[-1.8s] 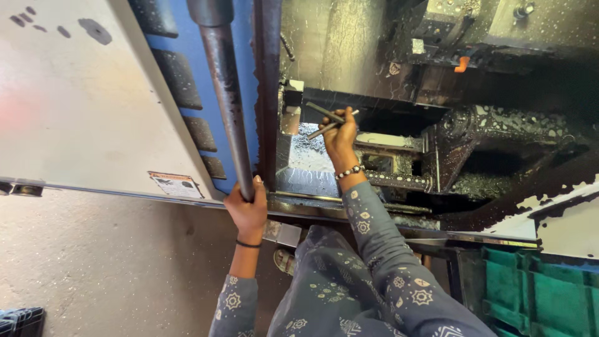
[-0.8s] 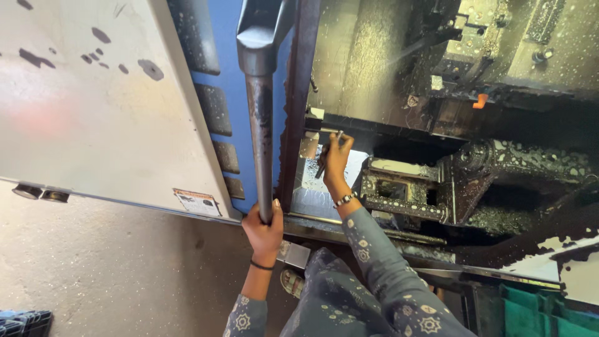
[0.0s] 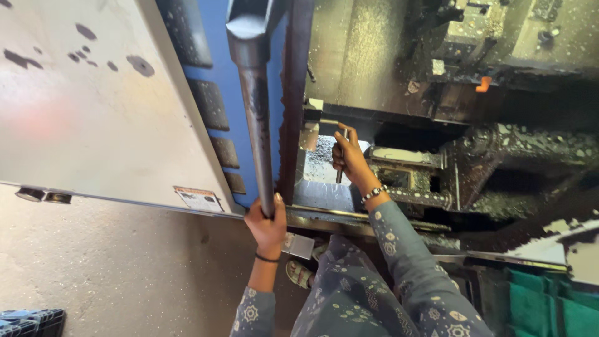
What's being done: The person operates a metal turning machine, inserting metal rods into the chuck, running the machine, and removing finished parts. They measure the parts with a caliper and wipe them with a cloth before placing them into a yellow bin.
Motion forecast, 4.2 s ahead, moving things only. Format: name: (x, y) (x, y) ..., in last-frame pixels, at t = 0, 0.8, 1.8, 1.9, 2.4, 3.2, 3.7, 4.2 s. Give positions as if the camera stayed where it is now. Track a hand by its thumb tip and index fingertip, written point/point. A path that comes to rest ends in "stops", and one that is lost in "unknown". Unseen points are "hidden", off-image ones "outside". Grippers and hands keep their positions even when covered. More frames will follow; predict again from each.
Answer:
blue sliding machine door: (234, 112) (277, 136) (379, 223) (370, 231) (426, 235) (441, 240) stops
steel rod: (342, 159) (535, 294) outside outside outside hidden hidden hidden
left hand: (277, 196)/(274, 205) (343, 199)/(339, 207) (398, 196)/(395, 198) (398, 198)/(395, 200) (433, 236)/(436, 229) outside outside outside
right hand: (337, 133)/(336, 126) (533, 290)/(525, 278) outside outside outside outside outside outside

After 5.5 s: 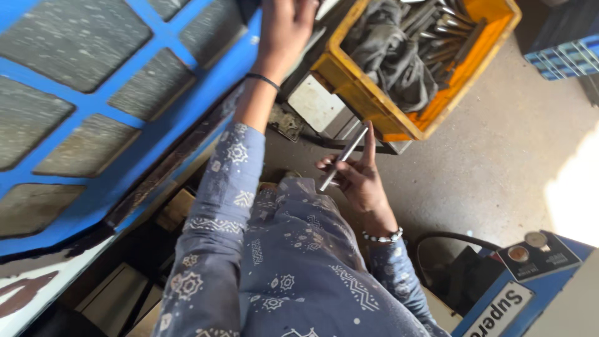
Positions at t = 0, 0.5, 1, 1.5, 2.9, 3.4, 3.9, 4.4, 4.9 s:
blue sliding machine door: hidden outside outside outside outside outside outside (79, 213) (61, 174)
steel rod: (343, 157) (296, 83) (103, 73) (67, 28) (19, 51) outside hidden hidden hidden
right hand: (341, 164)/(368, 127) (312, 63)/(304, 37) (66, 30)/(58, 40) outside/(53, 10) (28, 40)/(50, 18) (37, 90)/(21, 18) (193, 20)/(193, 41) outside outside

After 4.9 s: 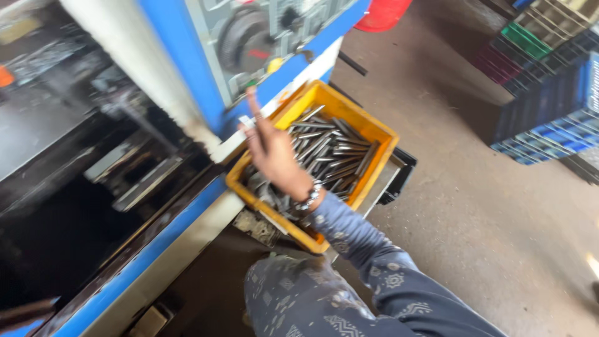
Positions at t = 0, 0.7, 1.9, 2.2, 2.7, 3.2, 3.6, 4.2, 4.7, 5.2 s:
steel rod: (251, 129) (212, 226) outside outside hidden hidden hidden hidden hidden hidden
right hand: (248, 128)/(256, 88) (222, 236)/(221, 236) outside outside outside outside outside outside outside outside

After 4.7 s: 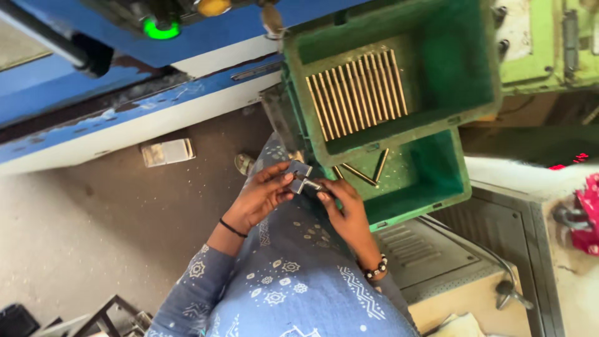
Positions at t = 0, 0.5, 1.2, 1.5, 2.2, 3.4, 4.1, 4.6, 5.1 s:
steel rod: (320, 188) (316, 199) (308, 212) (295, 220) (283, 212) (282, 210) (360, 177) (415, 74) hidden
small metal gauge: (299, 176) (299, 191) (278, 204) (287, 219) (269, 207) (277, 204) (237, 191) (240, 208) (258, 188)
left hand: (288, 176)/(293, 165) (285, 189)/(297, 177) (272, 204)/(283, 187) (284, 191)/(287, 202) (263, 177)/(267, 194) (272, 176)/(279, 187) (230, 173)/(236, 179) (235, 190)/(239, 195) (256, 179)/(257, 175)
right hand: (321, 193)/(321, 181) (316, 206)/(313, 196) (303, 221)/(300, 209) (291, 220)/(289, 204) (278, 221)/(280, 208) (280, 212)/(280, 207) (362, 174)/(355, 167) (417, 53)/(425, 47) (429, 151)/(431, 150)

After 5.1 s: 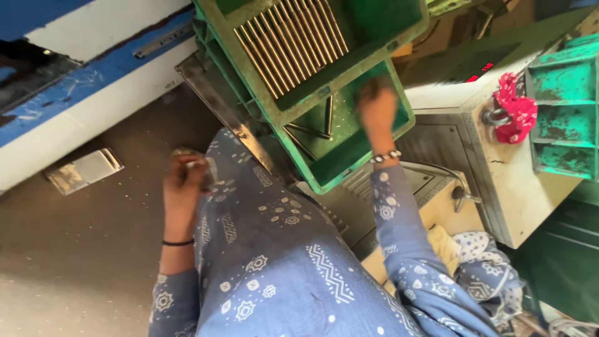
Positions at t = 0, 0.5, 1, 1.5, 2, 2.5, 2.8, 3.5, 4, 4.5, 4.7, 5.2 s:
steel rod: (329, 115) (334, 107) (287, 189) (274, 203) (294, 178) outside (346, 14) hidden hidden hidden hidden hidden
small metal gauge: (208, 173) (219, 183) (259, 186) (250, 208) (253, 184) (263, 145) (261, 149) hidden hidden hidden hidden hidden
left hand: (201, 164)/(201, 160) (216, 175)/(218, 167) (256, 174)/(263, 165) (246, 195)/(255, 186) (248, 170)/(249, 166) (271, 156)/(266, 146) (270, 153)/(265, 147) (166, 183)/(163, 180) (158, 248)/(159, 244) (106, 320)/(112, 313) outside outside
right hand: (367, 89)/(370, 88) (327, 104)/(336, 109) (289, 194)/(293, 183) (275, 206)/(279, 199) (302, 176)/(302, 178) (351, 7)/outside (341, 4)/outside outside (164, 217)/(150, 205) outside outside outside

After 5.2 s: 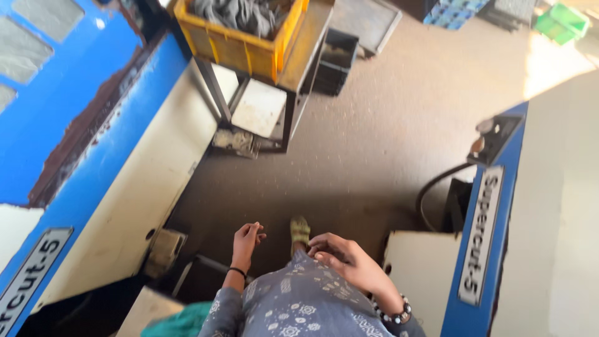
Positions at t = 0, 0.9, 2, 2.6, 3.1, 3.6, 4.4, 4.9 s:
blue sliding machine door: (56, 84) (56, 84) (32, 36) (120, 7) stops
grey cloth: (234, 13) (234, 13) (234, 13) (234, 13) (223, 4) outside outside outside
left hand: (258, 225)/(263, 229) (205, 9)/outside outside outside (240, 23)/outside outside outside (253, 4)/outside
right hand: (318, 257)/(311, 247) (295, 51)/(297, 47) outside outside outside outside outside outside

